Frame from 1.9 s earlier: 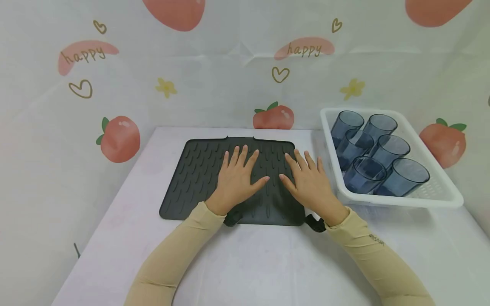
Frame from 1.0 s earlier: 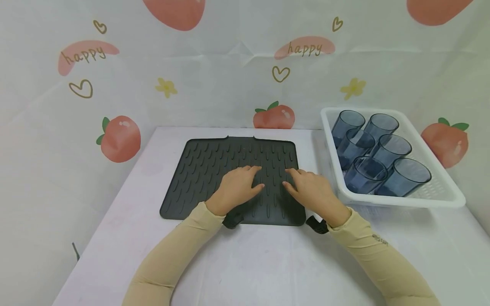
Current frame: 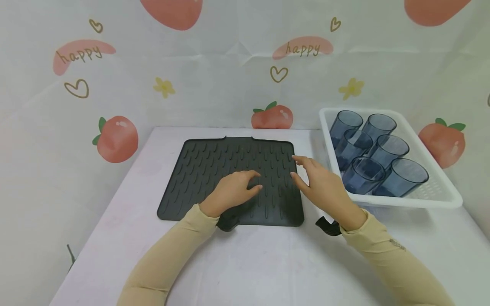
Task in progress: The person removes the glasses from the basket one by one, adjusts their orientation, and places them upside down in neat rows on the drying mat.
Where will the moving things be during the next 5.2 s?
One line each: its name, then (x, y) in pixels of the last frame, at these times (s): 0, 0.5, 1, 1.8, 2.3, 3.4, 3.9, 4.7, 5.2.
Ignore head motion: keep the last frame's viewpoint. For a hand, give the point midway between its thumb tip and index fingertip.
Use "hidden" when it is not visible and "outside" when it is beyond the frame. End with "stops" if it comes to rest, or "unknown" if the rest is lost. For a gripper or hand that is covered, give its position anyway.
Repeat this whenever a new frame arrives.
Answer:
right hand: (290, 167) (303, 159) (317, 154) (337, 150) (352, 149) (389, 146) (399, 151) (407, 158) (407, 161)

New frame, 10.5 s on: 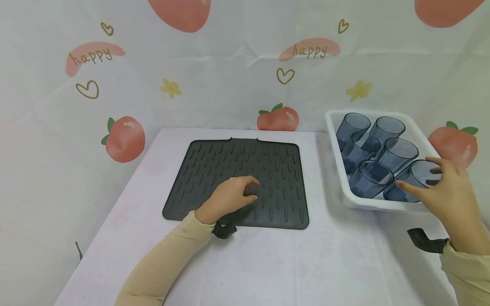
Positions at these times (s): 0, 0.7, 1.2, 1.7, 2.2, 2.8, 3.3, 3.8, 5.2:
translucent blue drinking glass: (413, 180) (427, 175) (435, 167) (440, 164) (437, 161) (425, 159) (414, 158) (403, 160) (365, 165)
left hand: (256, 193) (256, 192) (256, 193) (256, 193) (256, 191) (257, 187) (257, 186) (258, 184) (263, 180)
right hand: (416, 171) (435, 165) (450, 156) (449, 152) (448, 148) (434, 151) (422, 147) (413, 153) (374, 160)

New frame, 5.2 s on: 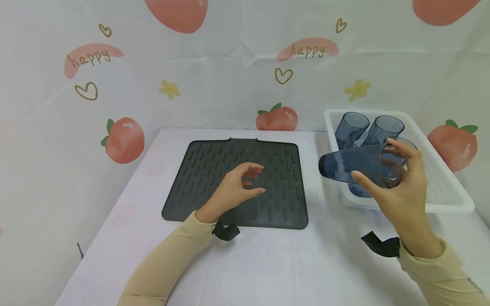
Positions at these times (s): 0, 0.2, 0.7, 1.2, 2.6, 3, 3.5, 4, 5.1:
translucent blue drinking glass: (361, 165) (355, 167) (339, 173) (327, 176) (304, 188) (301, 188) (296, 189) (291, 188) (282, 189)
left hand: (261, 181) (262, 180) (265, 182) (268, 183) (282, 191) (285, 192) (283, 194) (277, 191) (273, 179)
right hand: (372, 160) (364, 162) (347, 168) (334, 171) (312, 183) (308, 184) (306, 185) (306, 187) (292, 198)

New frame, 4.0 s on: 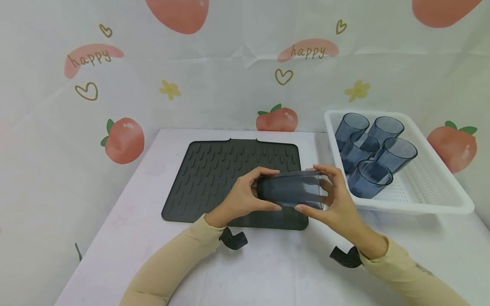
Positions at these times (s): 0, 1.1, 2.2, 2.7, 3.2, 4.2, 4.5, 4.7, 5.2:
translucent blue drinking glass: (291, 189) (282, 190) (270, 182) (269, 182) (268, 178) (245, 157) (231, 147) (222, 142) (206, 136)
left hand: (277, 191) (273, 180) (263, 170) (264, 169) (265, 165) (243, 147) (227, 135) (219, 129) (204, 123)
right hand: (306, 188) (292, 199) (297, 212) (297, 214) stops

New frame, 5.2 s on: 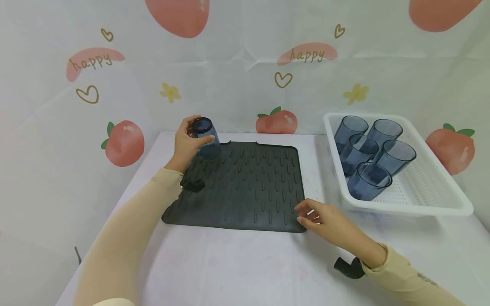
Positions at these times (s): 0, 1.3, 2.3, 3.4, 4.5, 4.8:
right hand: (297, 218) (298, 216) (297, 216) (329, 182) (373, 157) (373, 159)

